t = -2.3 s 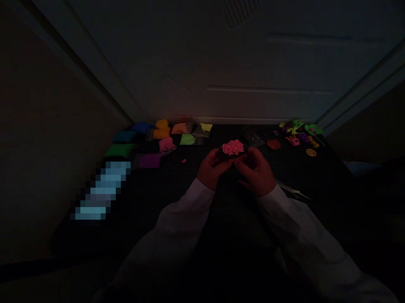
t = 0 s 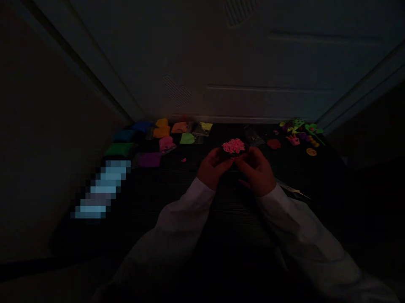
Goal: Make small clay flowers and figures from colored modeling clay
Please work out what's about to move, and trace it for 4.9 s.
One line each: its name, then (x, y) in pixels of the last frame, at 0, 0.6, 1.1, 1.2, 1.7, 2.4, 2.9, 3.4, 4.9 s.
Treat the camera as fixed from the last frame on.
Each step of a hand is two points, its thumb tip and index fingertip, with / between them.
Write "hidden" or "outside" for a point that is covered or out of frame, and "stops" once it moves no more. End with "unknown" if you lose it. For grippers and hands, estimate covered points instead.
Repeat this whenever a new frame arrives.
pink clay flower bouquet: (234, 149) (230, 147) (232, 147) (232, 147) (231, 147) (231, 148) (230, 149) (229, 149) (241, 145)
left hand: (233, 161)/(230, 149) (234, 161)/(227, 149) (235, 161)/(229, 151) (234, 161)/(229, 152) (234, 160)/(228, 152) (234, 161)/(219, 149) (233, 161)/(220, 145) (231, 162)/(226, 142) (113, 181)/(102, 167)
right hand: (236, 160)/(240, 153) (240, 160)/(238, 158) (240, 159)/(240, 158) (240, 159)/(240, 158) (240, 158)/(239, 159) (240, 159)/(239, 160) (240, 160)/(238, 159) (240, 156)/(237, 153) (243, 155)/(245, 153)

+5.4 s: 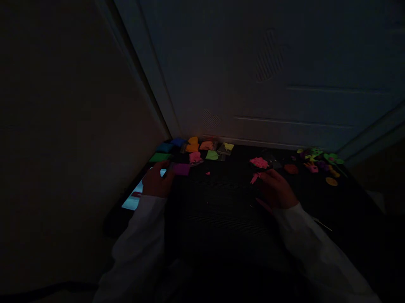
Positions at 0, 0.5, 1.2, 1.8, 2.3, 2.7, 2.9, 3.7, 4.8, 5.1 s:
pink clay flower bouquet: (259, 166) (261, 163) (257, 166) (261, 165) (255, 167) (253, 168) (252, 168) (266, 163) (266, 163) (263, 164)
red clay packet: hidden hidden hidden hidden hidden (220, 112) (220, 112) (220, 112) (206, 155) (203, 158)

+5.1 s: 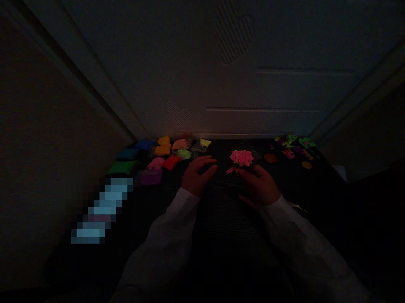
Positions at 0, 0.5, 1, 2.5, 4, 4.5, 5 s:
pink clay flower bouquet: (241, 160) (236, 163) stops
left hand: (216, 167)/(216, 162) (230, 178)/(229, 173) (228, 176)/(227, 175) (229, 178)/(225, 179) stops
right hand: (240, 171)/(238, 163) (237, 173)/(235, 165) (235, 175)/(234, 166) stops

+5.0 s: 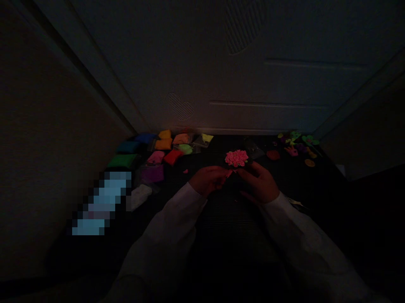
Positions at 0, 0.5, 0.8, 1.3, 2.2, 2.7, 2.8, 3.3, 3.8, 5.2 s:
pink clay flower bouquet: (237, 161) (238, 159) (239, 159) (239, 159) (241, 156) (248, 153) (250, 151) (248, 152) (246, 156) (253, 152)
left hand: (231, 172)/(228, 175) (231, 174)/(228, 175) (231, 175)/(229, 174) (231, 175)/(229, 174) (231, 174)/(231, 171) (225, 177)/(227, 176) (235, 195)/(240, 195) (225, 168)/(224, 161) (231, 175)/(232, 170) (215, 176)/(215, 177)
right hand: (239, 171)/(237, 164) (240, 170)/(239, 162) (241, 169)/(239, 163) (241, 169)/(240, 164) (244, 167)/(243, 164) (249, 163)/(249, 158) (251, 162)/(251, 158) (249, 163)/(249, 159) (246, 167)/(245, 160) (252, 162)/(251, 157)

